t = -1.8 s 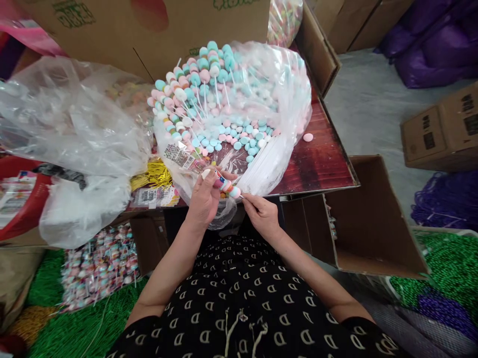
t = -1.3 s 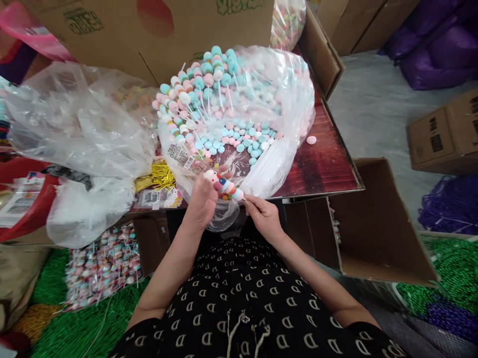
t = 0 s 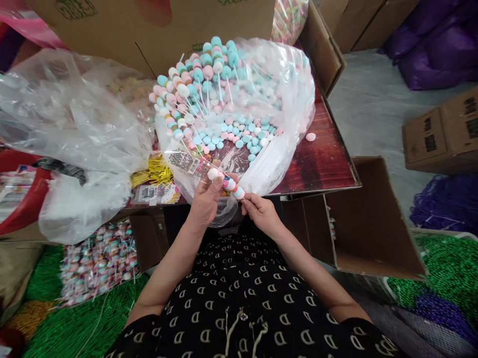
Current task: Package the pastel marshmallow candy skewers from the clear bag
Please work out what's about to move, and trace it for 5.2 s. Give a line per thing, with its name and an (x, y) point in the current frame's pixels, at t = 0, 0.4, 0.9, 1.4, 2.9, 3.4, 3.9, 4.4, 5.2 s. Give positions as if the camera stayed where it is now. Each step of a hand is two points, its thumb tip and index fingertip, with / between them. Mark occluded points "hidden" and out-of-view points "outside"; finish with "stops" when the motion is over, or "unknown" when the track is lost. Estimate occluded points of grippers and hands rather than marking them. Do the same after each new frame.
pastel marshmallow skewer: (228, 184) (235, 187) (254, 163) (266, 153) (251, 152) (253, 155) (254, 169) (247, 190) (252, 190)
clear printed candy wrapper: (198, 168) (201, 173) (207, 178) (225, 183) (221, 184) (229, 188) (207, 175) (207, 176) (209, 182)
left hand: (224, 176)/(225, 170) (194, 160)/(197, 161) (207, 163)/(200, 169) (219, 172)/(214, 177) (211, 165)/(208, 178) (221, 170)/(216, 188) (193, 156)/(196, 173) (191, 156)/(196, 172) (192, 164)/(193, 180)
right hand: (241, 200)/(235, 201) (251, 201)/(245, 203) (253, 186)/(244, 187) (246, 182)/(249, 187) (240, 184)/(238, 181) (238, 188)/(242, 193) (260, 195)/(252, 200) (265, 208)/(257, 213) (274, 205)/(268, 202)

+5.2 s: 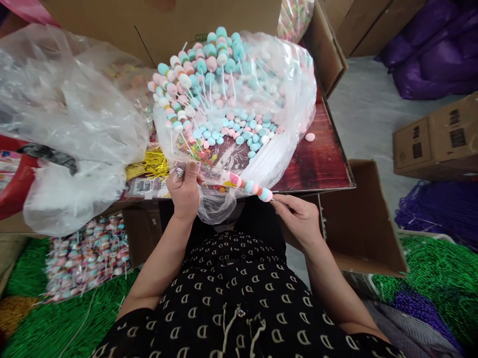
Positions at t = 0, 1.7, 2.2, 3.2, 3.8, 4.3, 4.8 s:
pastel marshmallow skewer: (251, 187) (236, 187) (235, 182) (230, 176) (229, 179) (227, 181) (226, 182)
clear printed candy wrapper: (208, 176) hidden (213, 169) (215, 163) (213, 165) (214, 169) (213, 170)
right hand: (272, 202)/(266, 199) (254, 202)/(248, 202) (253, 197)/(247, 196) (245, 196)/(240, 196) (245, 196)/(238, 196) (242, 196)/(235, 197) (241, 198)/(235, 201)

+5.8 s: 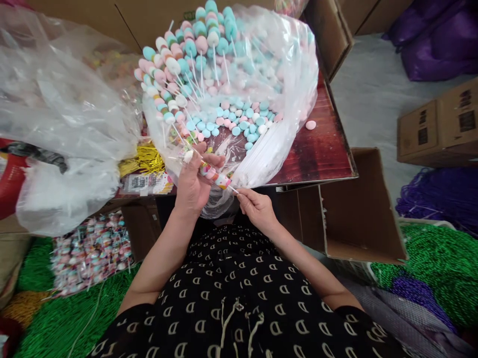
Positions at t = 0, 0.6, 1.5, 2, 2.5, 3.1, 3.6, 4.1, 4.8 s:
pastel marshmallow skewer: (207, 170) (219, 151) (214, 152) (210, 149) (209, 149) (237, 167) (226, 158) (89, 172) (128, 163)
clear printed candy wrapper: (203, 167) (217, 150) (213, 152) (210, 149) (209, 149) (237, 164) (227, 157) (89, 171) (128, 162)
gold twist tie: hidden hidden hidden hidden hidden hidden hidden (151, 169) (166, 156)
left hand: (199, 150)/(207, 150) (237, 174)/(237, 170) (237, 184)/(230, 191) (229, 160)/(235, 163) (232, 163)/(238, 174) (246, 191)/(244, 208) (221, 180)/(224, 191) (112, 180)/(128, 192) (143, 169)/(154, 182)
right hand: (237, 194)/(230, 195) (239, 187)/(231, 181) (238, 182)/(230, 168) (234, 188)/(225, 173) (231, 186)/(224, 178) (238, 178)/(225, 168) (208, 177)/(216, 167) (159, 172)/(150, 171) (167, 152)/(173, 150)

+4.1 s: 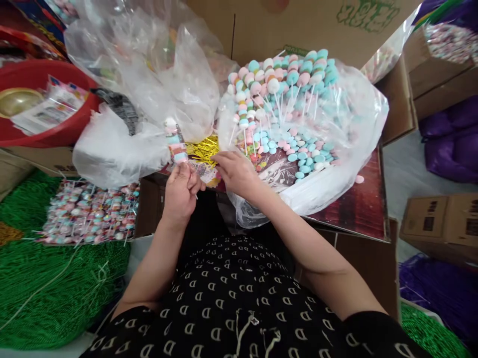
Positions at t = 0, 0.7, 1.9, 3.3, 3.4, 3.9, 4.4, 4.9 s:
pastel marshmallow skewer: (176, 143) (207, 148) (260, 156) (279, 180) (278, 172) (276, 164) (275, 164) (272, 162)
clear printed candy wrapper: (176, 142) (207, 147) (260, 155) (280, 178) (279, 171) (277, 163) (275, 163) (272, 161)
gold twist tie: (212, 159) (239, 155) (254, 177) (269, 196) (267, 190) (265, 183) stops
left hand: (190, 157)/(194, 173) (218, 159)/(217, 174) (255, 172)/(253, 185) (265, 194)/(266, 207) (262, 190)/(268, 203) (256, 179)/(263, 192) (270, 177)/(260, 185) (266, 179)/(262, 184)
right hand: (219, 165)/(209, 160) (247, 153)/(244, 152) (261, 181)/(254, 180) (272, 193)/(264, 192) (272, 188)/(265, 191) (272, 182)/(265, 187) (268, 183)/(263, 186) (265, 182)/(261, 184)

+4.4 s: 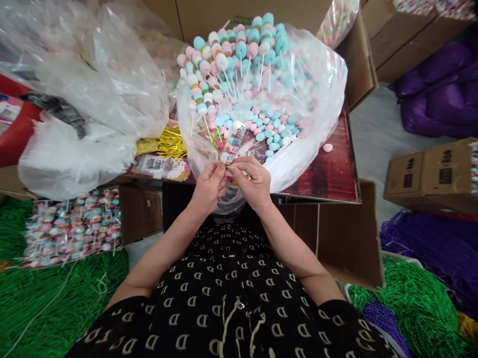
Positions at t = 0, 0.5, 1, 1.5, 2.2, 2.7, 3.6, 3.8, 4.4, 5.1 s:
pastel marshmallow skewer: (232, 145) (231, 144) (236, 145) (237, 152) (237, 152) (230, 150) (250, 147) (257, 164) (225, 148) (235, 149)
clear printed candy wrapper: (232, 144) (231, 143) (236, 144) (237, 151) (237, 151) (230, 149) (250, 147) (257, 164) (225, 148) (235, 149)
gold twist tie: (226, 166) (226, 165) (229, 166) (230, 176) (229, 173) (231, 171) (234, 167) (235, 167) (226, 176) (237, 172)
left hand: (229, 160)/(223, 170) (227, 162)/(226, 168) (230, 165)/(231, 166) (234, 178)/(231, 180) (228, 177)/(225, 184) (230, 165)/(228, 176) (233, 171)/(232, 169) (230, 170)/(233, 168) (209, 123)/(235, 145) (217, 138)/(230, 143)
right hand: (229, 166)/(226, 170) (230, 166)/(227, 168) (232, 168)/(233, 176) (235, 178)/(236, 185) (233, 174)/(236, 181) (235, 173)/(227, 168) (233, 165)/(237, 173) (233, 169)/(238, 175) (234, 170)/(231, 175) (237, 171)/(232, 174)

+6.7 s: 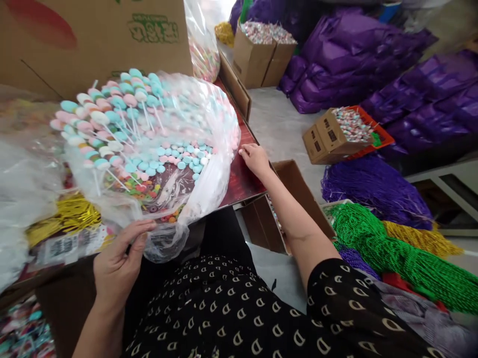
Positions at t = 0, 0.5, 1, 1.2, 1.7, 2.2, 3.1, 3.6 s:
round pink marshmallow: (241, 151) (221, 151) hidden hidden hidden hidden hidden hidden
clear printed candy wrapper: (71, 246) (71, 246) (71, 246) (81, 248) (78, 248) (95, 225) (142, 221) (143, 218)
left hand: (147, 233)/(153, 226) (152, 238)/(160, 232) (92, 244)/(91, 238) (99, 241)/(88, 237) (81, 238)/(89, 240) (116, 227)/(125, 225) (151, 214)/(152, 230) (146, 213)/(151, 226)
right hand: (242, 151)/(239, 151) (220, 154)/(219, 148) (174, 189)/(168, 189) (166, 198)/(159, 198) (150, 223)/(144, 225) (126, 210)/(139, 209) (152, 207)/(168, 206) (156, 209)/(171, 206)

